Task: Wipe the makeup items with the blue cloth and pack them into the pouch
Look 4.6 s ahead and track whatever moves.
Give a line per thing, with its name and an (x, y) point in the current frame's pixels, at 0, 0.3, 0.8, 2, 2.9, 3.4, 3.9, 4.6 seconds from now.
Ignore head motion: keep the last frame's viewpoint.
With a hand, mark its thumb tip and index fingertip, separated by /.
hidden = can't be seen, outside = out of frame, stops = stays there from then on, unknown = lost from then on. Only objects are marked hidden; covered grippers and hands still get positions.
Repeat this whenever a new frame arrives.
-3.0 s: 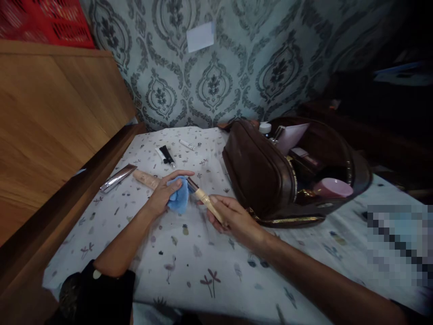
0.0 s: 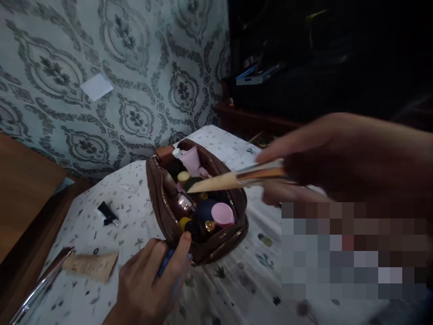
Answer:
blue cloth: (167, 263) (169, 262) (170, 263) (170, 258) (173, 258) (139, 264) (136, 251) (133, 238)
black tube with silver cap: (108, 213) (108, 213) (108, 213) (108, 213) (108, 213) (108, 213) (107, 212) (133, 216)
left hand: (181, 252)/(188, 233) (174, 256)/(188, 233) (175, 255)/(189, 229) (179, 254)/(190, 229) (184, 261)/(191, 234) (143, 260)/(143, 241) (109, 227)/(113, 218) (132, 239)/(142, 233)

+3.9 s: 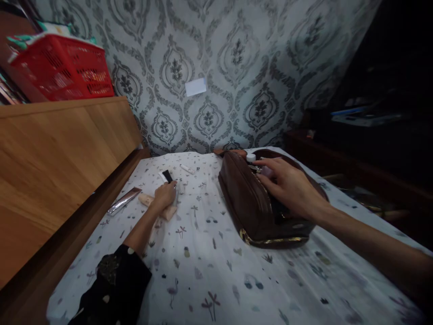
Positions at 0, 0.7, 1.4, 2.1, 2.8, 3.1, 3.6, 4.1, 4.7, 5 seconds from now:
blue cloth: (204, 211) (192, 204) (207, 219) (200, 212) (178, 207) (182, 205) (186, 211) (202, 223) (186, 219) (182, 218)
black tube with silver cap: (168, 178) (191, 190) (191, 202) (202, 216) (194, 210) (195, 211) (199, 212) (208, 214) (201, 216) (199, 218)
left hand: (174, 188)/(176, 184) (194, 204)/(198, 204) (205, 216)/(209, 213) (193, 210)/(197, 202) (182, 212)/(183, 205) (187, 210)/(187, 197) (190, 214)/(191, 205) (201, 223)/(203, 207) (189, 221)/(193, 215) (191, 227)/(187, 226)
right hand: (257, 173)/(250, 164) (205, 219)/(200, 199) (209, 224)/(203, 208) (205, 219)/(201, 211) (204, 215)/(202, 212) (203, 216)/(203, 213) (204, 213)/(206, 214) (203, 214)/(208, 218) (205, 212)/(209, 218) (205, 213)/(205, 211)

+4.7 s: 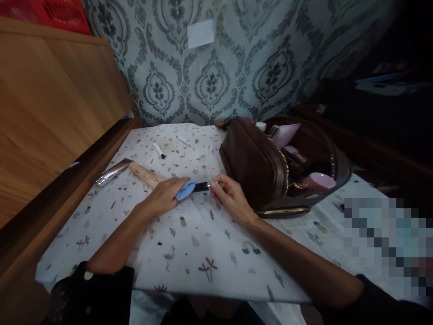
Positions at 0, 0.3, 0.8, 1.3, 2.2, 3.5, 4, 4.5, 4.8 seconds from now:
blue cloth: (185, 190) (181, 188) (180, 187) (181, 188) (184, 191) (277, 199) (265, 194) (276, 191) (279, 190)
black tube with silver cap: (201, 187) (199, 188) (198, 187) (199, 189) (208, 191) hidden (352, 138) (293, 148) (293, 143)
left hand: (188, 192)/(193, 186) (191, 197)/(186, 196) (191, 197)/(186, 193) (191, 198)/(186, 195) (197, 197)/(192, 194) (264, 184)/(285, 188) (256, 194)/(276, 193) (277, 185)/(271, 192) (279, 182)/(274, 189)
right hand: (209, 181)/(212, 188) (209, 182)/(208, 181) (210, 181)/(210, 172) (215, 176)/(214, 186) (228, 181)/(224, 182) unknown

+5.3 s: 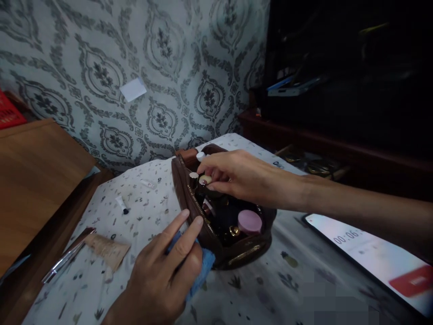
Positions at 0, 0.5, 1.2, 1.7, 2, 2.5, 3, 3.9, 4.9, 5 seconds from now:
blue cloth: (196, 264) (198, 271) (153, 225) (128, 207) (149, 261) (161, 269) (151, 266) (135, 263) (142, 271) (143, 270)
white tube with black cap: (122, 204) (122, 204) (122, 204) (119, 203) (166, 247) (166, 249) (167, 251) (163, 257) (166, 253) (166, 251)
left hand: (184, 258)/(199, 249) (184, 261)/(201, 252) (145, 235)/(153, 218) (129, 212)/(129, 212) (153, 243)/(154, 248) (159, 274)/(168, 253) unknown
right hand: (210, 183)/(200, 180) (206, 309)/(231, 321) (173, 282)/(185, 297) (160, 262)/(160, 268) (166, 264)/(159, 249) (167, 274)/(169, 265) (167, 261)/(165, 260) (155, 261)/(164, 265) (142, 275)/(156, 280) (142, 269)/(154, 272)

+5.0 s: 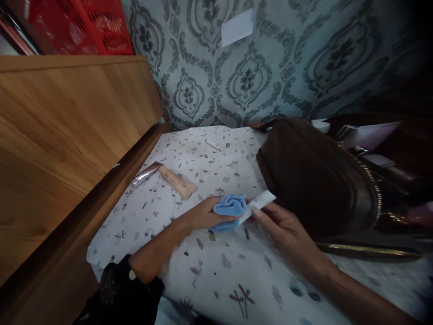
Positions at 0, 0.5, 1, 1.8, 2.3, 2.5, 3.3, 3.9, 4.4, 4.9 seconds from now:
blue cloth: (229, 209) (216, 196) (214, 196) (214, 194) (214, 194) (214, 194) (216, 200) (218, 204) (227, 212) (231, 218)
white tube with black cap: (257, 205) (251, 219) (252, 216) (250, 212) (250, 211) (249, 211) (245, 215) (246, 221) (234, 242) (237, 252)
left hand: (242, 216)/(242, 213) (231, 201)/(229, 194) (228, 194)/(215, 202) (228, 194)/(219, 197) (227, 193)/(219, 197) (228, 194)/(217, 198) (233, 201)/(228, 199) (232, 202)/(229, 205) (248, 219)/(230, 218) (251, 227)/(237, 224)
right hand: (249, 206)/(246, 215) (241, 216)/(247, 230) (241, 222)/(249, 216) (246, 213)/(247, 221) (247, 215)/(250, 221) (246, 215)/(251, 223) (238, 224)/(246, 222) (241, 227)/(239, 236) (242, 222)/(236, 210) (244, 222)/(246, 216)

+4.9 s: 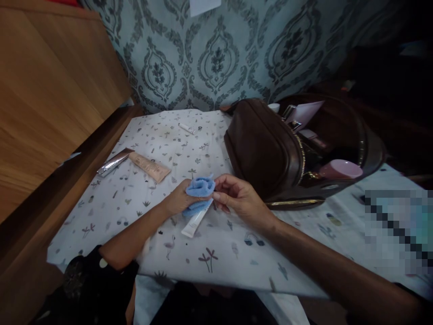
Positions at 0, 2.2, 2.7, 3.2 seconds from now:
blue cloth: (200, 193) (320, 191) (308, 192) (306, 198)
white tube with black cap: (198, 218) hidden hidden (312, 141)
left hand: (215, 197)/(205, 198) (296, 187)/(323, 169) (279, 186)/(319, 168) (276, 187)/(318, 171)

